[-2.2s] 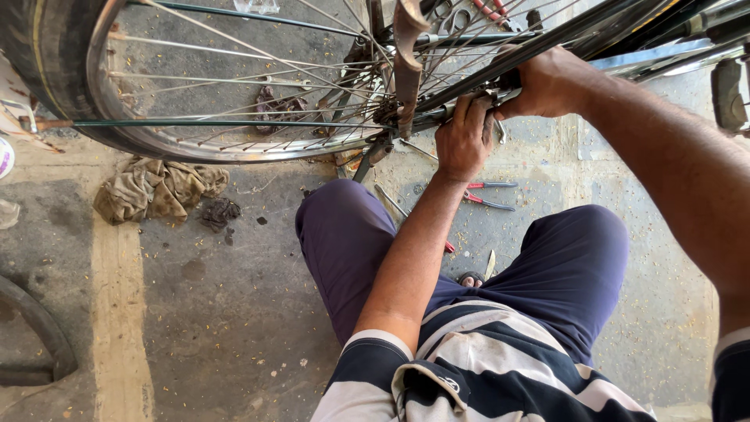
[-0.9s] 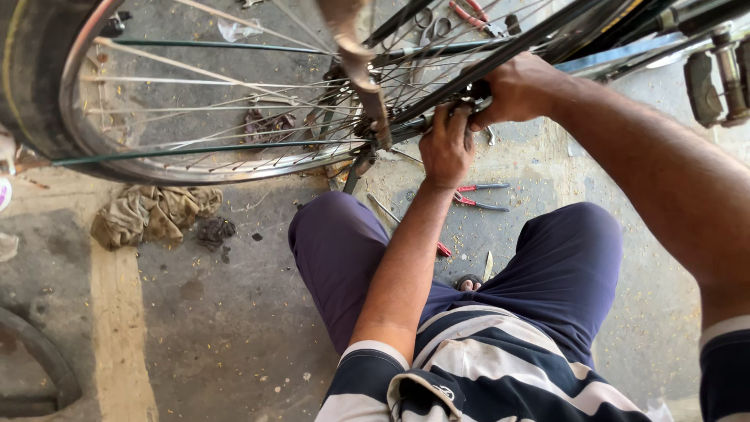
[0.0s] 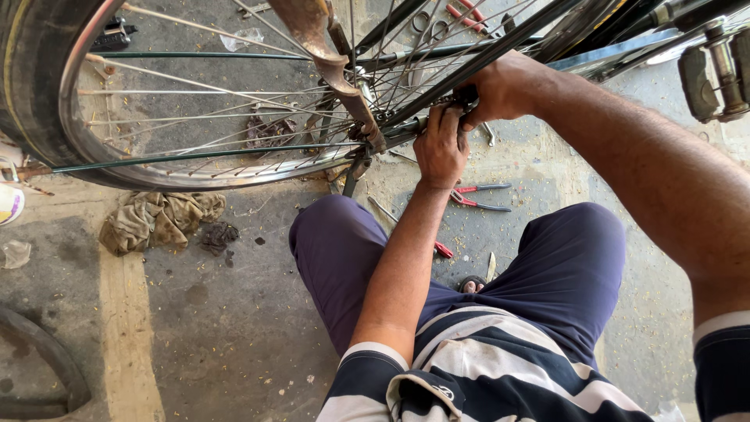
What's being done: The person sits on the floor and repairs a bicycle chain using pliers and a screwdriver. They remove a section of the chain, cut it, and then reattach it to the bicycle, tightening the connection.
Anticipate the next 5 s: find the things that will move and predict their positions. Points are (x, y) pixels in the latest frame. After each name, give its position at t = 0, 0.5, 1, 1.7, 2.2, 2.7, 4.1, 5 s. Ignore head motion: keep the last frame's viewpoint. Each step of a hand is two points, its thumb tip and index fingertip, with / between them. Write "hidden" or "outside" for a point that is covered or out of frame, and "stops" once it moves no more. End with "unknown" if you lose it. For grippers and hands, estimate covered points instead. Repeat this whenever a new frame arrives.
black-handled screwdriver: (396, 222) (396, 222) (396, 222) (396, 222) (417, 230) (426, 216) (463, 200) (459, 205)
dark green chain guard: (604, 54) (584, 65) (564, 83) (515, 105) (584, 72) (585, 70) (562, 83) (564, 82)
right hand: (466, 131)/(451, 91) (487, 115)/(503, 98) (478, 117)/(474, 113) (435, 215)/(431, 210) (446, 239)/(439, 214) (438, 226)/(432, 223) (499, 218)/(495, 203) (500, 216)/(485, 222)

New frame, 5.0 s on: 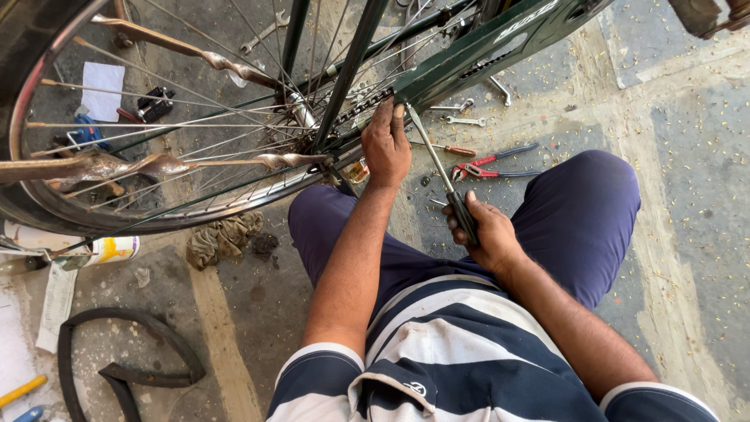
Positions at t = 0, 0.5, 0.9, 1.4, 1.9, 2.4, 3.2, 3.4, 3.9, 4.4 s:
black-handled screwdriver: (449, 188) (448, 187) (452, 184) (455, 185) (451, 187) (451, 188) (452, 186) (450, 187) (449, 187) (437, 218)
dark green chain guard: (495, 45) (495, 44) (495, 46) (495, 46) (494, 45) (514, 33) (511, 36) (505, 40) (502, 43) (515, 35)
left hand: (399, 107)/(403, 96) (398, 107)/(402, 96) (399, 107)/(403, 96) (399, 107)/(402, 95) (399, 108)/(404, 99) (400, 106)/(407, 98) (399, 106)/(407, 102) (399, 107)/(405, 103) (398, 106)/(402, 95) (413, 138)/(377, 128)
right hand: (467, 199)/(455, 207) (462, 199)/(450, 206) (463, 201)/(454, 201) (458, 208)/(461, 198) (466, 203)/(457, 200) (462, 200)/(459, 204) (460, 201)/(456, 203) (466, 194)/(454, 206) (469, 189)/(451, 209) (434, 226)/(440, 236)

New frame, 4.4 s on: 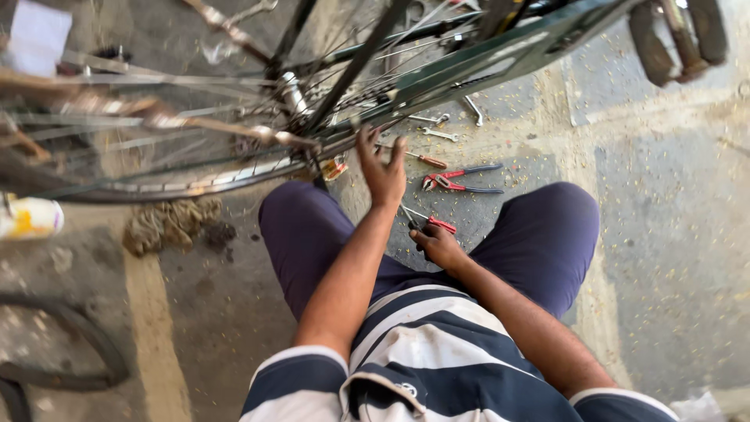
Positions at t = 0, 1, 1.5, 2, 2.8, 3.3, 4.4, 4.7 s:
dark green chain guard: (510, 56) (534, 29) (532, 24) (526, 31) (531, 36) (519, 50) (511, 53) (510, 52)
left hand: (403, 138)/(367, 124) (374, 125)/(367, 105) (383, 115)/(382, 106) (383, 110)/(386, 113) (383, 112)/(382, 110) (397, 117)/(378, 108) (415, 117)/(386, 112) (410, 123)/(377, 112)
right hand: (409, 228)/(413, 239) (412, 106)/(411, 80) (400, 104)/(393, 75) (400, 107)/(392, 84) (401, 99)/(383, 74) (466, 92)/(435, 107) (472, 72)/(443, 75) (473, 73)/(443, 76)

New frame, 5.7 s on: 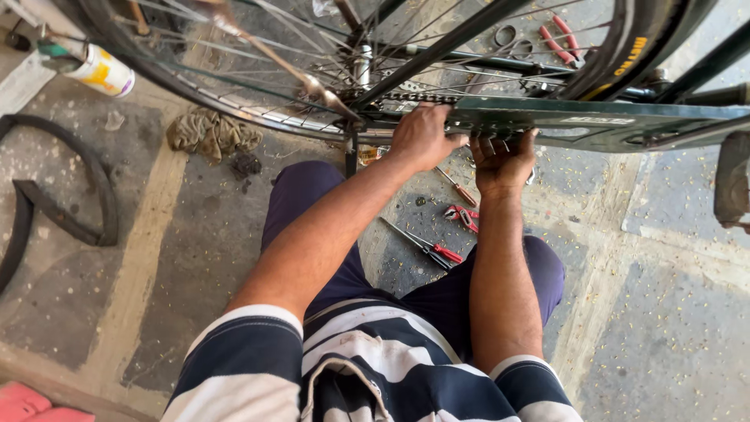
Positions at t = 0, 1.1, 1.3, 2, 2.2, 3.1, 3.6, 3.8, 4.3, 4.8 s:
dark green chain guard: (586, 124) (606, 126) (562, 136) (609, 114) (607, 110) (581, 108) (522, 125) (527, 134) (536, 135) (522, 137)
left hand: (466, 145)/(449, 120) (445, 126)/(431, 119) (438, 121)/(428, 117) (446, 118)/(438, 130) (445, 119)/(435, 120) (442, 129)/(435, 113) (444, 129)/(422, 117) (449, 125)/(442, 118) (456, 127)/(452, 125) (449, 120)/(448, 119)
right hand: (539, 128)/(509, 115) (452, 138)/(454, 98) (459, 141)/(446, 96) (451, 131)/(449, 92) (452, 131)/(455, 100) (450, 128)/(459, 105) (448, 132)/(424, 95) (454, 128)/(428, 97) (451, 134)/(432, 106) (453, 120)/(430, 101)

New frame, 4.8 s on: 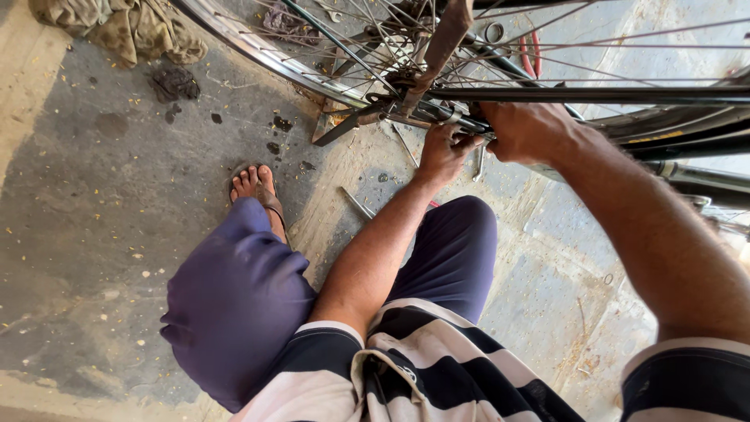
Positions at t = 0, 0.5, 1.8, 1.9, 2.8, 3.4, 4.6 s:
dark green chain guard: (557, 175) (557, 172) (612, 169) (617, 165) (625, 170) (622, 167) (592, 171)
left hand: (490, 133)/(481, 127) (491, 131)/(479, 122) (490, 126)/(487, 127) (489, 128)/(481, 125) (494, 144)/(484, 130) (469, 127)/(479, 117) (508, 144)/(479, 122)
right hand: (499, 137)/(477, 107) (499, 142)/(487, 109) (492, 135)/(523, 136) (494, 136)/(522, 132) (501, 140)/(532, 127) (492, 140)/(530, 132) (508, 162)/(508, 127)

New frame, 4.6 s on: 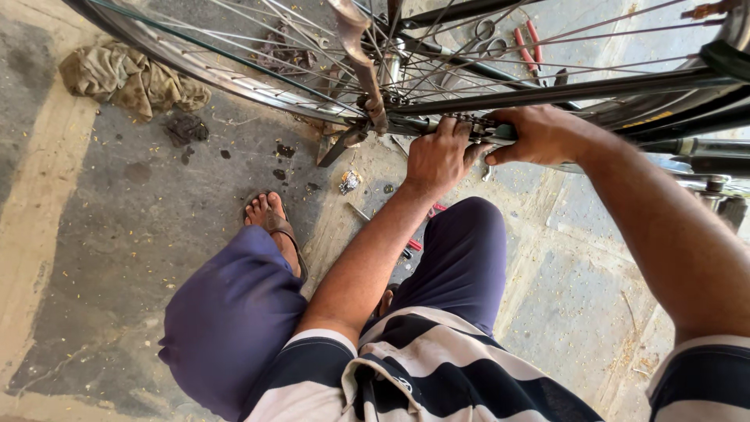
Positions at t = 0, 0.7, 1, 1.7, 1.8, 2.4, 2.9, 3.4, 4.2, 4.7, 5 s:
dark green chain guard: (580, 164) (570, 156) (568, 160) (555, 162) (564, 160) (575, 160) stops
left hand: (490, 147)/(460, 128) (487, 145)/(465, 124) (480, 149)/(461, 120) (472, 141)/(453, 133) stops

